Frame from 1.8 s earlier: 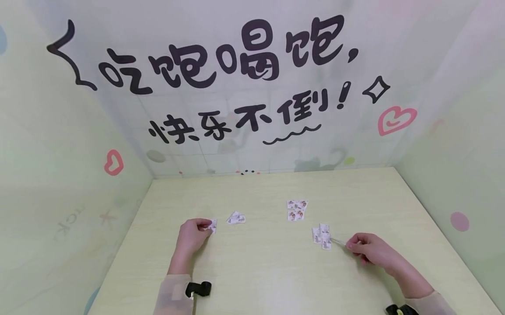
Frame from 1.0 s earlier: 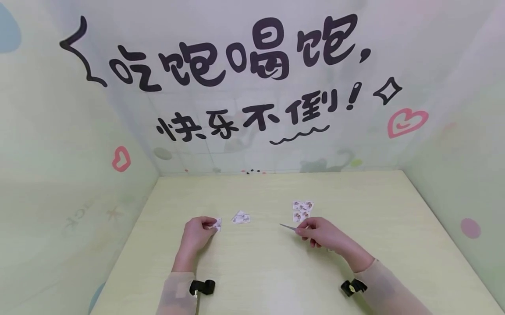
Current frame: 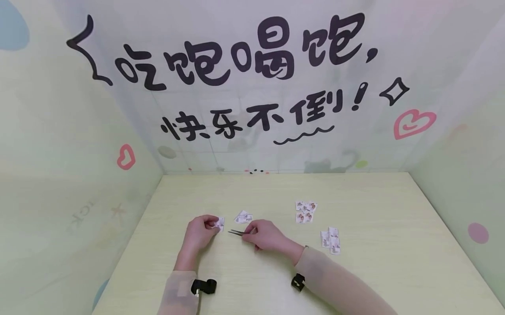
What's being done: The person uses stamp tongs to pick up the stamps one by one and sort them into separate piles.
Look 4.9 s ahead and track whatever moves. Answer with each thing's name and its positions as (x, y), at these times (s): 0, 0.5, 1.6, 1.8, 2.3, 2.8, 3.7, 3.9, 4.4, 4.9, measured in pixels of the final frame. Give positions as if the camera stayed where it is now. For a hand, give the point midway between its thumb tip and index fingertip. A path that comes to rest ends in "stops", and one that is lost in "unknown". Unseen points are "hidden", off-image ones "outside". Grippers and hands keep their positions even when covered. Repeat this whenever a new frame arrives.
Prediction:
metal stamp tongs: (241, 234) (235, 223) (232, 222) (231, 222) (231, 227) (230, 226) (251, 231) (265, 233) (280, 237) (298, 239)
white stamp with purple design: (220, 224) (219, 224) (219, 224) (219, 224) (219, 224) (219, 224) (240, 234) (253, 234) (268, 236) (284, 237)
left hand: (211, 224) (209, 223) (209, 223) (209, 223) (209, 224) (209, 224) (231, 224) (244, 229) (254, 233) (233, 218)
right hand: (235, 236) (230, 226) (226, 227) (226, 226) (224, 229) (225, 229) (247, 235) (261, 237) (276, 240) (293, 242)

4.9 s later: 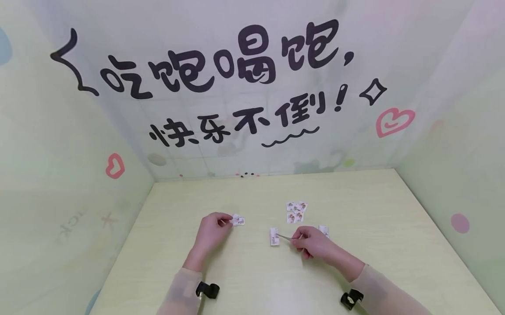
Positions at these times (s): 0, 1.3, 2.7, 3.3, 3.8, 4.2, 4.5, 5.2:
metal stamp tongs: (288, 239) (342, 239) (348, 242) (348, 242) (350, 243) (352, 244) (354, 244) (343, 232)
white stamp with purple design: (275, 237) (328, 234) (334, 238) stops
right hand: (283, 242) (339, 244) (345, 247) (345, 247) (346, 249) (348, 250) (352, 250) (338, 236)

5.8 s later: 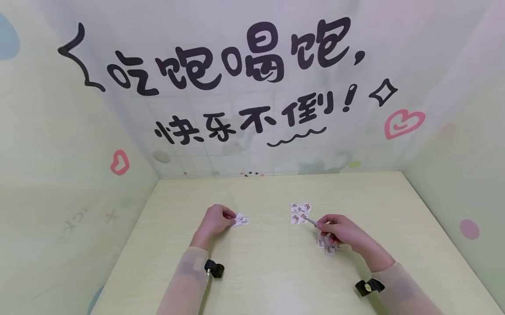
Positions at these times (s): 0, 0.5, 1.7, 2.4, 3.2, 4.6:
metal stamp tongs: (313, 222) (264, 224) (257, 223) (271, 242) (272, 239) (266, 234)
white stamp with purple design: (241, 220) (241, 220) (243, 220) (258, 236) (257, 238) (256, 240)
left hand: (228, 219) (228, 219) (225, 214) (244, 234) stops
right hand: (306, 227) (259, 228) (253, 227) (265, 246) (267, 241) (263, 235)

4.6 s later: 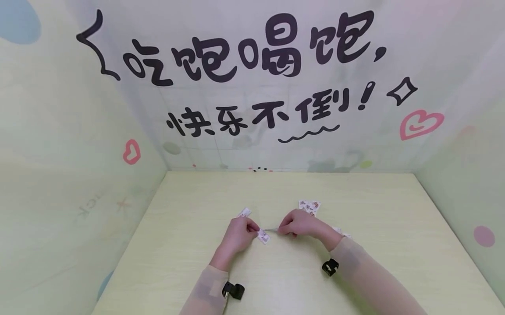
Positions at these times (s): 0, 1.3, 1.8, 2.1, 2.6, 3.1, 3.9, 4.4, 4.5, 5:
metal stamp tongs: (274, 230) (275, 239) (282, 238) (280, 238) (275, 233) (274, 231) (276, 237) stops
right hand: (271, 231) (272, 239) (279, 239) (276, 240) (272, 236) (272, 235) (273, 240) stops

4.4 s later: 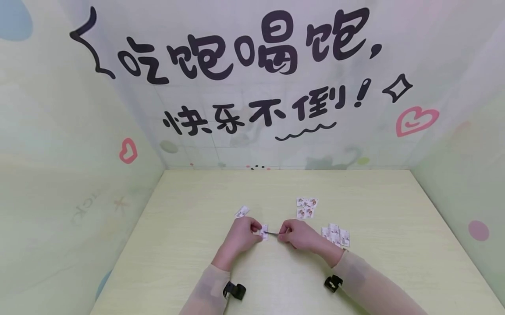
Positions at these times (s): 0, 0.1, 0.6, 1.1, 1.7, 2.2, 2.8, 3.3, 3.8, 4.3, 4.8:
metal stamp tongs: (274, 234) (274, 233) (275, 234) (276, 235) (298, 232) (324, 231) (343, 230) (349, 231) (352, 231) (356, 232) (358, 232)
white stamp with purple design: (263, 232) (263, 232) (263, 231) (265, 233) (286, 229) (311, 228) (330, 225) (336, 225) (338, 228) stops
left hand: (254, 232) (254, 233) (254, 233) (254, 232) (237, 214) (231, 212) stops
right hand: (271, 237) (271, 237) (271, 237) (272, 238) (294, 236) (320, 236) (338, 235) (345, 236) (348, 236) (350, 236) (352, 236)

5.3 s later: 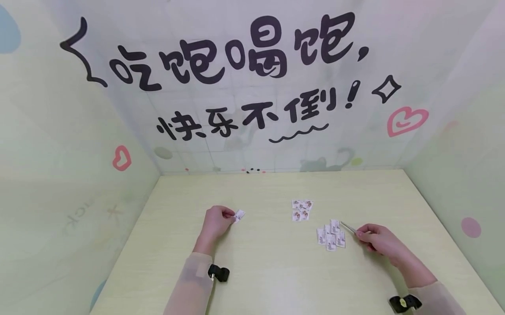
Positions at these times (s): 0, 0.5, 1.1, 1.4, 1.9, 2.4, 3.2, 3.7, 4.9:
metal stamp tongs: (352, 229) (326, 221) (261, 217) (253, 212) (250, 213) (251, 213) (265, 232) (263, 234) (271, 236)
white stamp with purple design: (239, 215) (239, 215) (239, 215) (239, 215) (238, 214) (239, 214) (254, 230) (254, 229) (260, 236)
left hand: (227, 216) (226, 215) (227, 215) (226, 216) (226, 216) (227, 214) (244, 230) (244, 230) (250, 237)
right hand: (346, 234) (319, 225) (256, 218) (248, 214) (246, 215) (247, 217) (260, 235) (258, 238) (268, 239)

